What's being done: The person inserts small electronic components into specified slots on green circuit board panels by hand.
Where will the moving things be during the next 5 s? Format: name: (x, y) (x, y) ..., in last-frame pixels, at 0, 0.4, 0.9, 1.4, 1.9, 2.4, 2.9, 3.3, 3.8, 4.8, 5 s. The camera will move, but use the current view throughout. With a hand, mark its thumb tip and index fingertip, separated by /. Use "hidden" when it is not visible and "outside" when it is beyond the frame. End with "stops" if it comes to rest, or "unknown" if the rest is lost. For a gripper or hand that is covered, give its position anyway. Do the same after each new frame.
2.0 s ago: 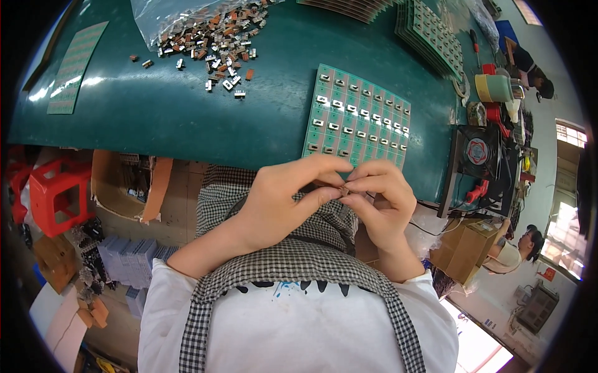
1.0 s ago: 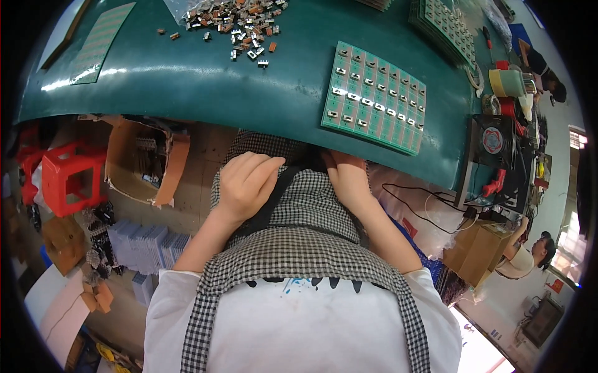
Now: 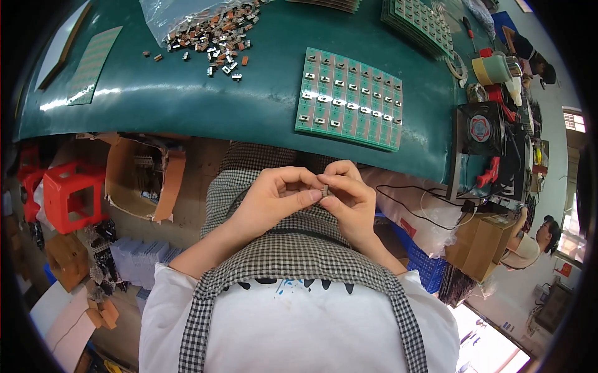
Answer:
small slide switch: (324, 190) (338, 171) (349, 133) (348, 131) stops
small slide switch: hidden hidden hidden hidden (342, 152) (350, 163) (363, 135) stops
small slide switch: hidden hidden hidden hidden hidden hidden hidden (253, 67) (341, 143) (373, 140) (371, 140)
small slide switch: hidden hidden hidden hidden hidden hidden hidden hidden hidden (229, 78) (241, 78)
left hand: (316, 191)/(324, 189) (323, 188)/(324, 170) (240, 89)/(238, 81) (320, 153)/(328, 129) (338, 162)/(347, 136) (339, 168)/(341, 125) (243, 81)/(235, 63) (251, 77)/(246, 64) (329, 151)/(331, 130) (236, 79)/(230, 70) (239, 78)/(235, 73)
right hand: (315, 204)/(318, 177) (336, 178)/(340, 164) (353, 140)/(355, 132) (350, 150)/(351, 126) (344, 157)/(340, 143) (340, 179)/(348, 161) (366, 145)/(368, 135) (364, 143)/(368, 134) (358, 150)/(354, 129) (377, 145)/(379, 137) (376, 146)/(379, 137)

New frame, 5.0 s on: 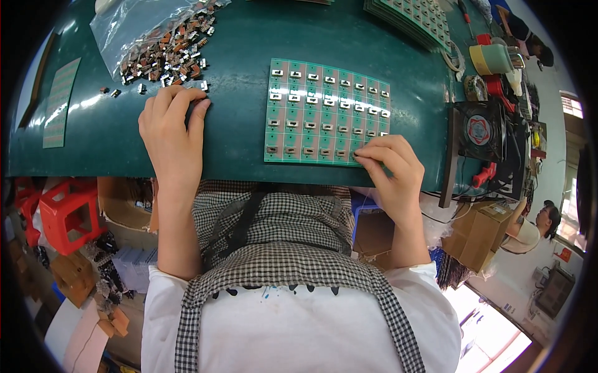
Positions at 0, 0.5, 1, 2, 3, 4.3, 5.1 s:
small slide switch: (205, 100) hidden hidden (368, 152) stops
small slide switch: hidden hidden hidden hidden (183, 82) (335, 183) (377, 158)
left hand: (202, 101)/(198, 96) (290, 164)/(287, 151) (303, 177)/(321, 161) (248, 122)/(235, 86) (184, 85)/(183, 77) (328, 186)/(336, 163) (298, 145)/(303, 104)
right hand: (361, 159)/(363, 151) (362, 159)/(362, 151) (355, 170)/(357, 147) (372, 159)/(376, 151) (373, 158)/(375, 151) (332, 197)/(337, 174) (384, 164)/(385, 156)

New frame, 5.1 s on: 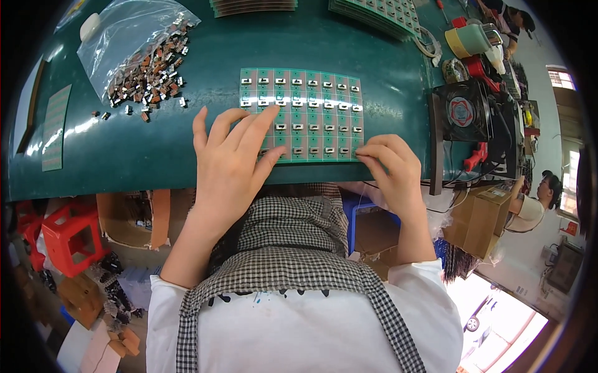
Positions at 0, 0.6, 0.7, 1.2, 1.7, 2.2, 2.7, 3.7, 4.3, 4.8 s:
green circuit board panel filled with switches: (303, 116) (302, 115) (301, 115) (299, 114) (352, 68) outside outside outside outside outside
small slide switch: (298, 151) (298, 151) (298, 151) (296, 149) (360, 99) hidden hidden hidden hidden hidden
small slide switch: (314, 150) (314, 150) (314, 150) (313, 148) (376, 102) hidden hidden hidden hidden hidden
small slide switch: (330, 150) (330, 150) (330, 150) (327, 147) (387, 105) hidden hidden hidden hidden hidden
small slide switch: (344, 150) (344, 150) (344, 150) (340, 147) (397, 108) hidden hidden hidden hidden hidden
small slide switch: (357, 153) (356, 149) (357, 149) (353, 147) (405, 110) hidden hidden hidden hidden hidden
small slide switch: hidden hidden hidden hidden hidden hidden hidden hidden (189, 105) (244, 148)
left hand: (276, 148)/(274, 108) (272, 148)/(274, 110) (275, 154)/(268, 111) (260, 162)/(234, 116) (302, 112)/(280, 57) outside outside (347, 6)/outside (191, 112)/(183, 102) (247, 162)/(240, 141)
right hand: (365, 158)/(365, 150) (362, 159)/(361, 147) (358, 160)/(364, 137) (346, 160)/(366, 124) (395, 131)/(412, 91) (415, 30)/(419, 14) (403, 30)/(402, 15) (403, 37)/(413, 22) (338, 96)/(329, 57) (255, 154)/(244, 135)

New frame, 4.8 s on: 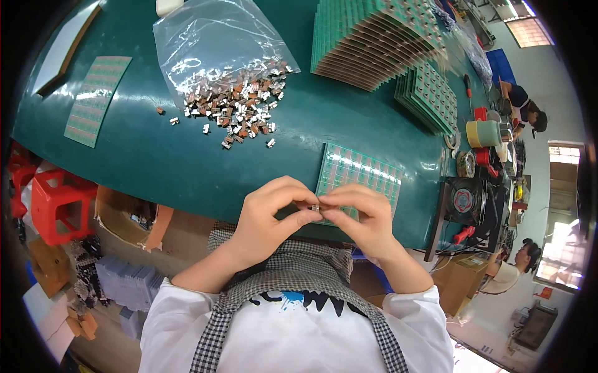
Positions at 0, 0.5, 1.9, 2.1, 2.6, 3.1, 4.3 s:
small slide switch: (315, 207) (339, 157) (333, 156) stops
small slide switch: hidden hidden (252, 144) (268, 153) (313, 178) (324, 183) (354, 162)
left hand: (315, 219)/(314, 201) (275, 151)/(269, 134) (250, 155)/(245, 136) (263, 155)/(269, 138) (307, 184)/(319, 156) (319, 193)/(328, 163) (294, 170)/(294, 156)
right hand: (322, 214)/(319, 197) (346, 162)/(345, 154) (351, 166)/(352, 159) (351, 165)/(352, 158) (349, 164)/(350, 158) (346, 174)/(349, 159) (362, 169)/(358, 161)

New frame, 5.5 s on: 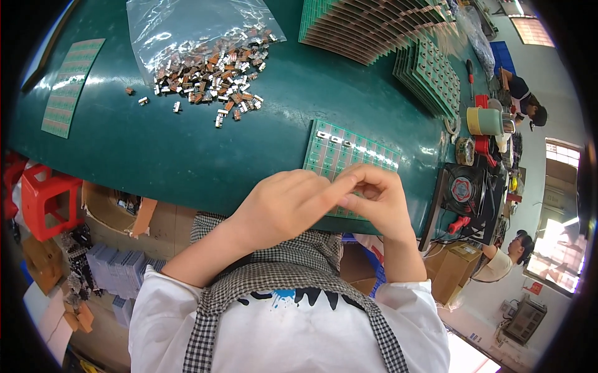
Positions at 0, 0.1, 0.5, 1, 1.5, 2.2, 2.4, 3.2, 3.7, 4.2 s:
small slide switch: hidden hidden hidden hidden (335, 195) (367, 150) stops
small slide switch: hidden hidden hidden (222, 130) (222, 130) (220, 132) (242, 145) (337, 202) (380, 155) (376, 154)
left hand: (326, 203)/(344, 176) (327, 211)/(351, 189) (231, 127)/(224, 107) (296, 167)/(304, 144) (331, 208)/(339, 163) (224, 139)/(216, 122) (249, 147)/(244, 135) (332, 209)/(332, 197) (256, 123)/(252, 99) (270, 135)/(269, 119)
right hand: (336, 196)/(335, 187) (337, 197)/(335, 188) (362, 152)/(363, 145) (356, 166)/(360, 151) (338, 204)/(338, 192) (374, 154)/(374, 148) (373, 156)/(374, 150) (341, 202)/(336, 190) (384, 160)/(386, 153) (382, 159)/(383, 153)

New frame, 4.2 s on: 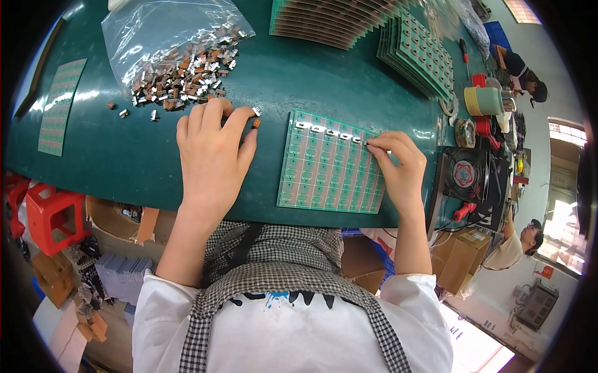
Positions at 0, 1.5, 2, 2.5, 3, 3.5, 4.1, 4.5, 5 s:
small slide switch: hidden (377, 147) (361, 174) (363, 173) (384, 151) (377, 147) stops
small slide switch: hidden hidden hidden hidden (320, 187) (317, 184) (330, 194) (338, 201) (360, 197)
left hand: (250, 133)/(246, 116) (255, 126)/(258, 105) (318, 183)/(318, 168) (331, 200)/(331, 192) (323, 195)/(323, 184) (317, 195)/(324, 176) (324, 201)/(344, 175) (326, 205)/(341, 173) (336, 222)/(340, 176)
right hand: (373, 147)/(374, 140) (383, 150)/(383, 143) (368, 172)/(369, 165) (363, 179)/(367, 168) (389, 159)/(393, 154) (383, 151)/(384, 145) (377, 163)/(380, 143) (341, 202)/(333, 171) (359, 202)/(362, 191)

